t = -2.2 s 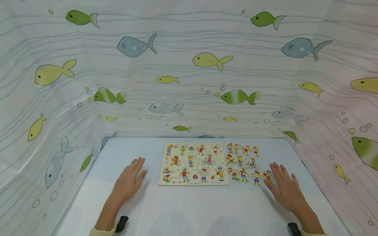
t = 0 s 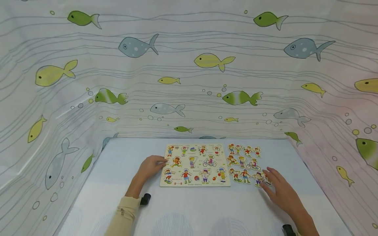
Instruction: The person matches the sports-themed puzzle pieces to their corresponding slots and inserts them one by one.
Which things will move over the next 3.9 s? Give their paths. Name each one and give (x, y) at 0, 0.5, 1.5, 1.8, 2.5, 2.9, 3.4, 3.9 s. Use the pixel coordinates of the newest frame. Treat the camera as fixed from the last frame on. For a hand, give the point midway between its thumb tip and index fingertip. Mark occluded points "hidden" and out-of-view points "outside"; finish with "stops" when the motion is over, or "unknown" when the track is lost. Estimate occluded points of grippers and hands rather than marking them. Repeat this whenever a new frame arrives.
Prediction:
right hand: (259, 179) (254, 163) (237, 149) (234, 149) (230, 149) stops

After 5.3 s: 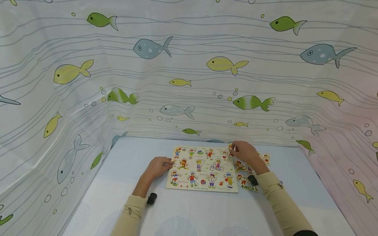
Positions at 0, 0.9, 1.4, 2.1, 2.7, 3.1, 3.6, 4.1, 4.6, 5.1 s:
puzzle piece of a child in an orange top and blue shorts: (231, 149) (220, 152) (211, 153) (202, 152) (196, 152) (190, 152) (185, 152) (179, 152) (177, 153) (176, 153)
right hand: (228, 151) (216, 154) (207, 155) (198, 154) (192, 153) (187, 154) (181, 154) (176, 153) stops

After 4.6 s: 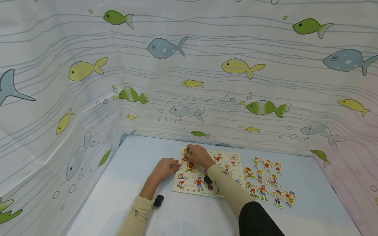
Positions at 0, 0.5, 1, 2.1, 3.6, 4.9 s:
right hand: (183, 154) (182, 156) (182, 156) (187, 155) (203, 157) (227, 159)

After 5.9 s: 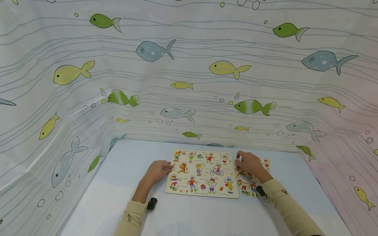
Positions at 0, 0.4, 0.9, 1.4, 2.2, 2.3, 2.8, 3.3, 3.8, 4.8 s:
puzzle piece of a child in a green top: hidden hidden (247, 160) (247, 160) (241, 157) (241, 157) (235, 155) (228, 154) (220, 153) (207, 153)
right hand: (234, 161) (239, 161) (242, 161) (244, 161) (239, 158) (238, 157) (232, 156) (225, 156) (216, 155) (202, 153)

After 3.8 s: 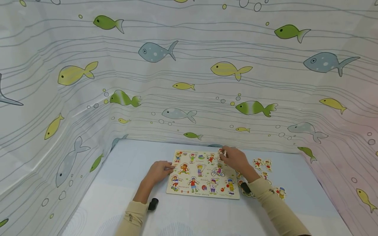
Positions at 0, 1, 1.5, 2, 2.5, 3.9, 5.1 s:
puzzle piece of a child in a green top: (221, 153) (208, 154) (202, 156) (197, 156) (192, 158) stops
right hand: (217, 155) (204, 154) (198, 156) (193, 157) (189, 158) (190, 158) (203, 162)

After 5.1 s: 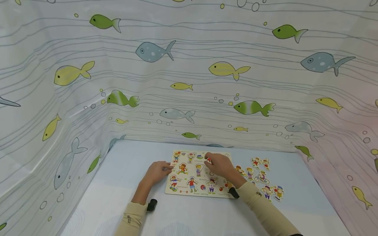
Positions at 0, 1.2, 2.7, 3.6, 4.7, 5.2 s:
puzzle piece of a child in a red top: (256, 162) (256, 162) (256, 162) (255, 162) (253, 160) (247, 160)
right hand: (201, 162) (223, 160) (252, 162) (255, 163) (252, 161) (246, 160)

